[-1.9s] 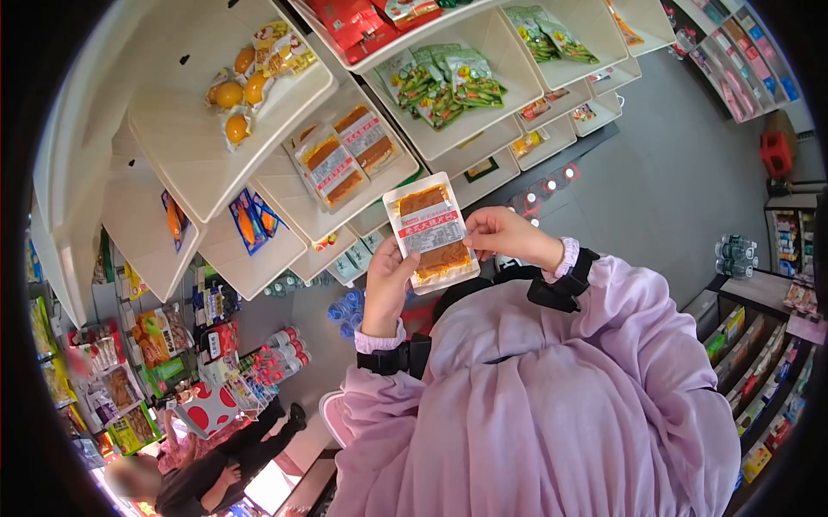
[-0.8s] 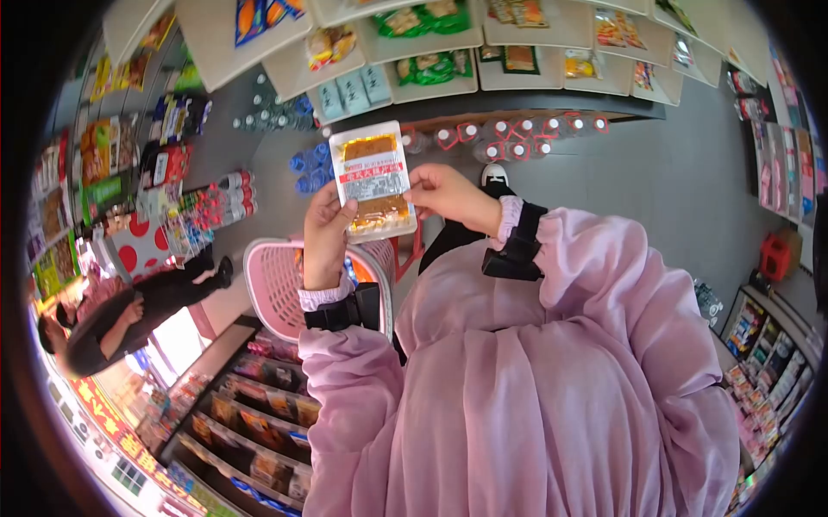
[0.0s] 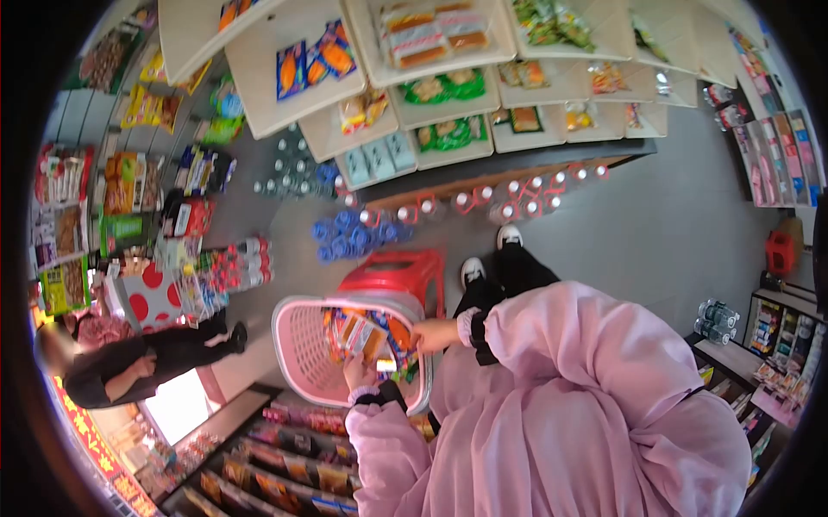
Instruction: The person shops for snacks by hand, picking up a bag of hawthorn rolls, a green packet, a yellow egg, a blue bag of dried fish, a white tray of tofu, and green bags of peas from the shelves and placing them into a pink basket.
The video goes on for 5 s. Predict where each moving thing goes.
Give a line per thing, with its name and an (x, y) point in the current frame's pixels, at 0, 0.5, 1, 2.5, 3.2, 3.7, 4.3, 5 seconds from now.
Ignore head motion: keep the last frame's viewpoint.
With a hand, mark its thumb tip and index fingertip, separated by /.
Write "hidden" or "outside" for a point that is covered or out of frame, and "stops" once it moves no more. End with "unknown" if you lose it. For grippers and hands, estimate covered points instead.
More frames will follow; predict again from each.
white tray of tofu: (414, 36) (414, 36) (415, 31) (399, 299) (345, 345) hidden hidden hidden
left hand: (361, 353)/(357, 345) (365, 249)/(363, 238) (411, 53)/(397, 38) (398, 329)/(392, 311) (347, 371)/(348, 366) (339, 295)/(338, 284) (482, 104)/(482, 97) (439, 39)/(444, 34)
right hand: (421, 353)/(415, 347) (470, 233)/(458, 232) (452, 39)/(447, 33) (425, 314)/(415, 308) (401, 348)/(394, 344) (483, 212)/(471, 210) (588, 111)/(574, 110) (459, 49)/(458, 36)

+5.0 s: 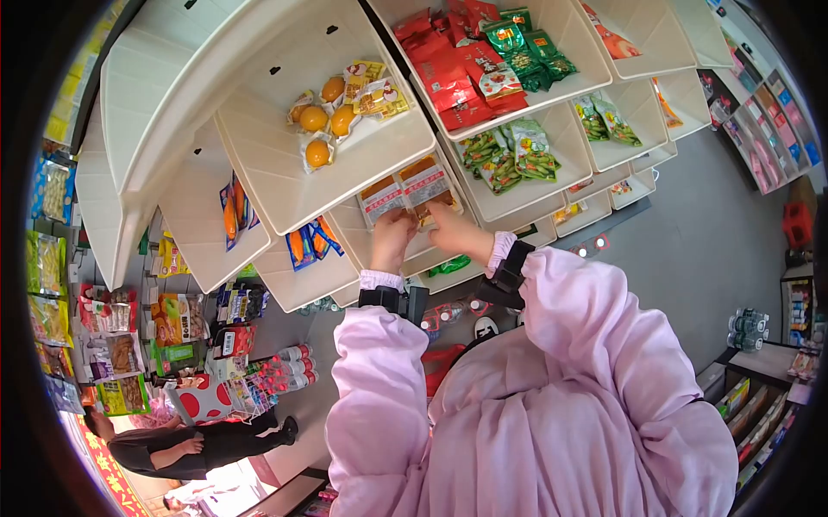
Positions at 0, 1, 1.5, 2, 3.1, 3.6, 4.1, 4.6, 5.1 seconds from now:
white tray of tofu: (426, 186) (428, 190) (425, 190) (405, 247) (479, 322) (459, 356) (422, 450) (405, 435) hidden
left hand: (411, 220)/(414, 211) (409, 213)/(412, 203) (413, 204)/(418, 200) (389, 275)/(396, 263) (467, 344)/(469, 332) (449, 383)/(450, 371) (414, 468)/(414, 458) (401, 452)/(391, 444) (446, 348)/(443, 336)
right hand: (428, 233)/(426, 213) (439, 219)/(439, 207) (429, 221)/(430, 205) (448, 259)/(443, 244) (507, 325)/(502, 325) (484, 366)/(481, 365) (440, 454)/(441, 453) (448, 440)/(443, 436) (484, 365)/(474, 359)

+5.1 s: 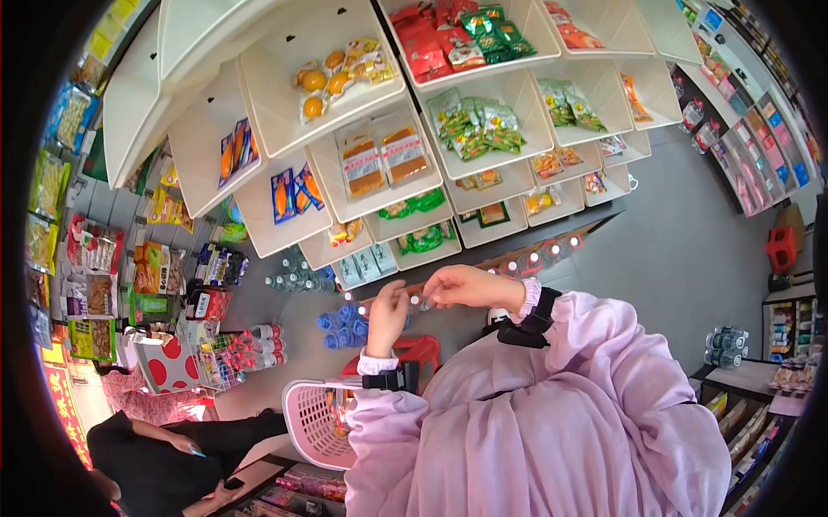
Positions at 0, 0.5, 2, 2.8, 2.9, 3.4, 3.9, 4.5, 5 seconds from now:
white tray of tofu: (404, 153) (404, 153) (388, 149) (394, 239) (402, 247) (407, 317) (359, 403) (353, 426) hidden
left hand: (404, 296)/(402, 285) (426, 236)/(425, 226) (375, 162)/(380, 157) (375, 258)/(384, 250) (383, 273)/(391, 264) (403, 343)/(404, 334) (367, 424)/(367, 415) (353, 447)/(352, 443) (343, 425)/(345, 424)
right hand: (436, 301)/(427, 297) (458, 245)/(449, 244) (391, 178)/(396, 171) (417, 242)/(416, 244) (424, 253)/(423, 254) (425, 315)/(423, 315) (370, 407)/(365, 400) (368, 437)/(360, 425) (356, 323)/(351, 318)

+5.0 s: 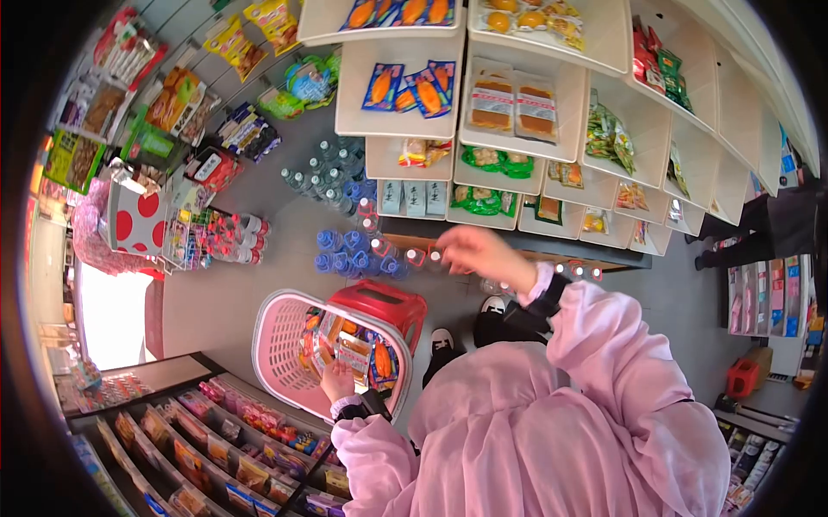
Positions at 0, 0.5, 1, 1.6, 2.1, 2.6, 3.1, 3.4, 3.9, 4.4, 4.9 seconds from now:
white tray of tofu: (536, 110) (537, 108) (542, 104) (550, 128) (422, 312) (338, 380) (345, 373) hidden hidden hidden hidden
left hand: (328, 360)/(329, 359) (458, 160)/(451, 145) (501, 143)/(491, 129) (504, 160)/(504, 164) (417, 333)/(421, 314) (345, 398)/(344, 389) (315, 370)/(318, 365) (329, 337)/(328, 327) (502, 154)/(500, 139) (525, 122)/(525, 118) (539, 109)/(535, 113)
right hand: (451, 252)/(443, 244) (520, 128)/(516, 119) (510, 115)/(510, 119) (566, 133)/(563, 127) (457, 316)/(452, 306) (354, 382)/(355, 384) (386, 374)/(382, 370) (463, 322)/(454, 319) (565, 187)/(557, 171) (587, 170)/(583, 148) (588, 177)/(583, 158)

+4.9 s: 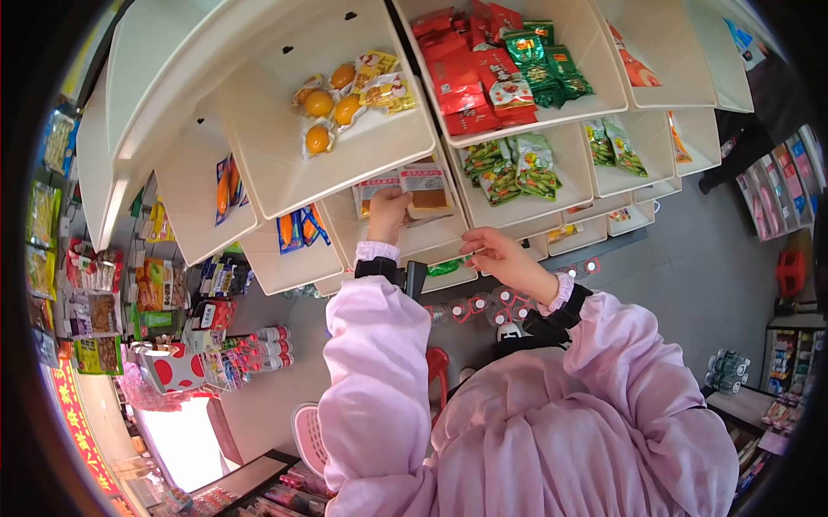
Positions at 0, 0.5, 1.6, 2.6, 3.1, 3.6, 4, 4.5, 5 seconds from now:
white tray of tofu: (380, 194) (381, 288) (376, 465) hidden hidden hidden hidden hidden hidden
white tray of tofu: hidden (380, 190) (380, 190) (380, 190) (380, 190) (379, 194) (387, 200) (410, 362) (361, 438)
left hand: (410, 194)/(409, 199) (360, 322)/(361, 317) (385, 480)/(384, 475) (363, 428)/(363, 418) (368, 269)/(365, 253) (382, 229)/(378, 223) (376, 272)/(369, 258) (396, 400)/(401, 387) (362, 462)/(361, 456)
right hand: (476, 260)/(465, 239) (427, 312)/(419, 307) (378, 463)/(375, 457) (401, 385)/(396, 379) (410, 228)/(406, 227) (394, 208)/(393, 206) (396, 219)/(394, 220) (423, 383)/(415, 378) (365, 447)/(362, 440)

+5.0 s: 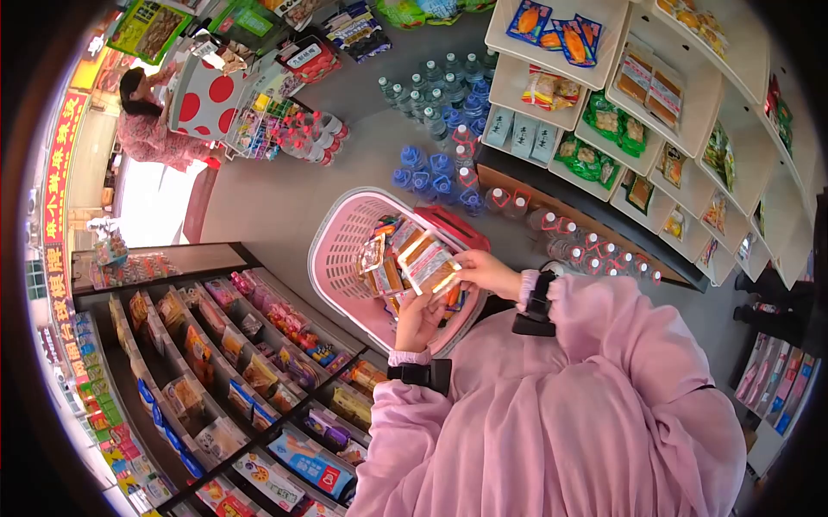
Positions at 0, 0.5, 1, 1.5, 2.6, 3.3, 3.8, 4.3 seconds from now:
green bag of peas: hidden hidden (759, 172) (758, 174) (718, 214) (444, 305) (388, 279) hidden
left hand: (428, 292)/(431, 283) (389, 247)/(395, 245) (444, 220)/(440, 212) (691, 164)/(689, 157) (682, 224)/(685, 208) (437, 321)/(439, 307) (379, 295)/(385, 292) (499, 205)/(502, 195)
right hand: (457, 273)/(451, 263) (516, 277)/(509, 267) (656, 226)/(652, 215) (735, 187)/(742, 181) (699, 249)/(712, 227) (454, 309)/(449, 297) (507, 306)/(505, 285) (702, 180)/(702, 167)

